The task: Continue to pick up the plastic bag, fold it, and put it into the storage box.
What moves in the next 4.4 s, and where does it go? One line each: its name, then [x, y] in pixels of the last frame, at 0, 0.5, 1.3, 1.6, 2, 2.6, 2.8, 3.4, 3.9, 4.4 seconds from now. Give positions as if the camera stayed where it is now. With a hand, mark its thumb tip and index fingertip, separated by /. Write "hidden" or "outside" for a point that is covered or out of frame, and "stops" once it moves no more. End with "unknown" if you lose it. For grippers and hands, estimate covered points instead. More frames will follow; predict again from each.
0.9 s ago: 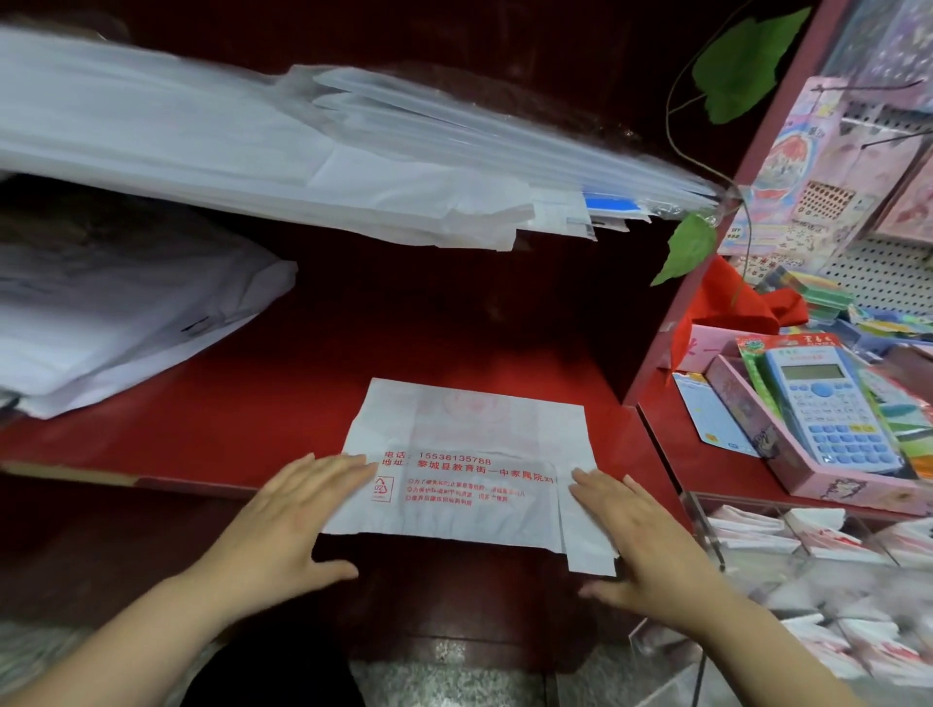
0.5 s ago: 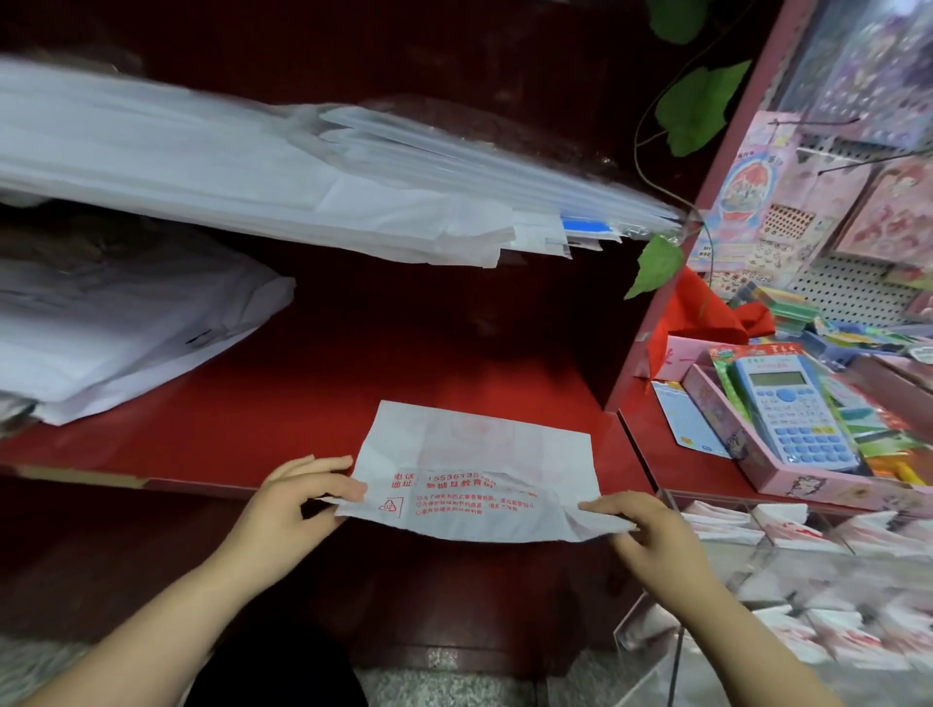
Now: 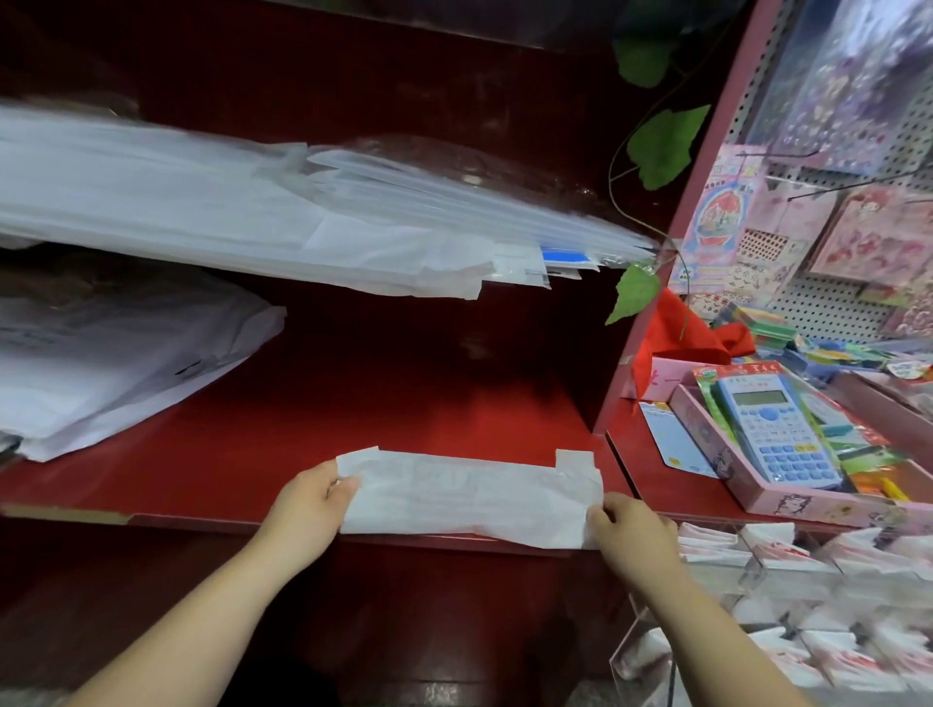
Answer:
white plastic bag with red print: [469, 497] [477, 498] [479, 490] [485, 483] [474, 493] [466, 512] [472, 514] [481, 486] [481, 495] [480, 504]
left hand: [355, 470]/[350, 498] [396, 453]/[380, 415] [437, 478]/[445, 440] [434, 480]/[442, 439] [428, 577]/[435, 458] [401, 575]/[424, 567] [441, 583]/[455, 523] [444, 465]/[422, 503] [496, 515]/[478, 474] [445, 607]/[475, 527]
right hand: [600, 499]/[603, 524] [581, 493]/[586, 503] [550, 480]/[559, 467] [461, 529]/[462, 457] [569, 517]/[535, 459] [461, 586]/[458, 537] [495, 549]/[474, 526] [525, 490]/[522, 496] [531, 489]/[525, 482] [488, 571]/[493, 503]

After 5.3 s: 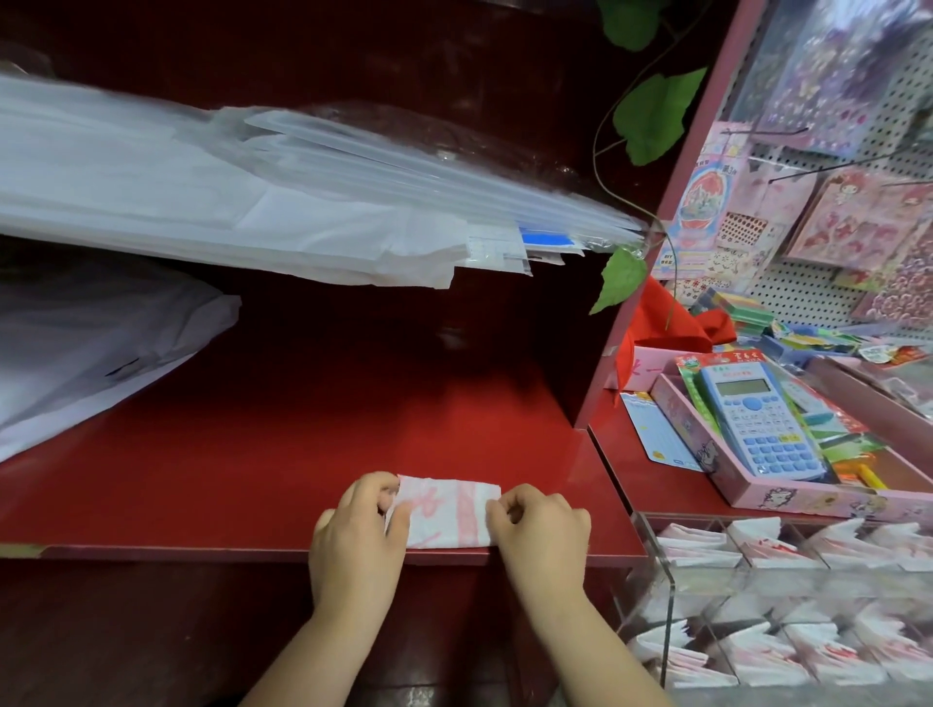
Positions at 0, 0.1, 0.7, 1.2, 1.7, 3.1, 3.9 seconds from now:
white plastic bag with red print: [443, 513] [441, 518] [452, 542] [585, 599] [883, 578] outside outside
left hand: [402, 504]/[395, 485] [396, 525]/[385, 473] [413, 565]/[435, 556] [570, 588]/[586, 569] [834, 493]/[827, 543] outside outside
right hand: [487, 516]/[489, 526] [496, 504]/[497, 510] [493, 517]/[482, 477] [614, 599]/[659, 637] outside/[932, 599] outside outside

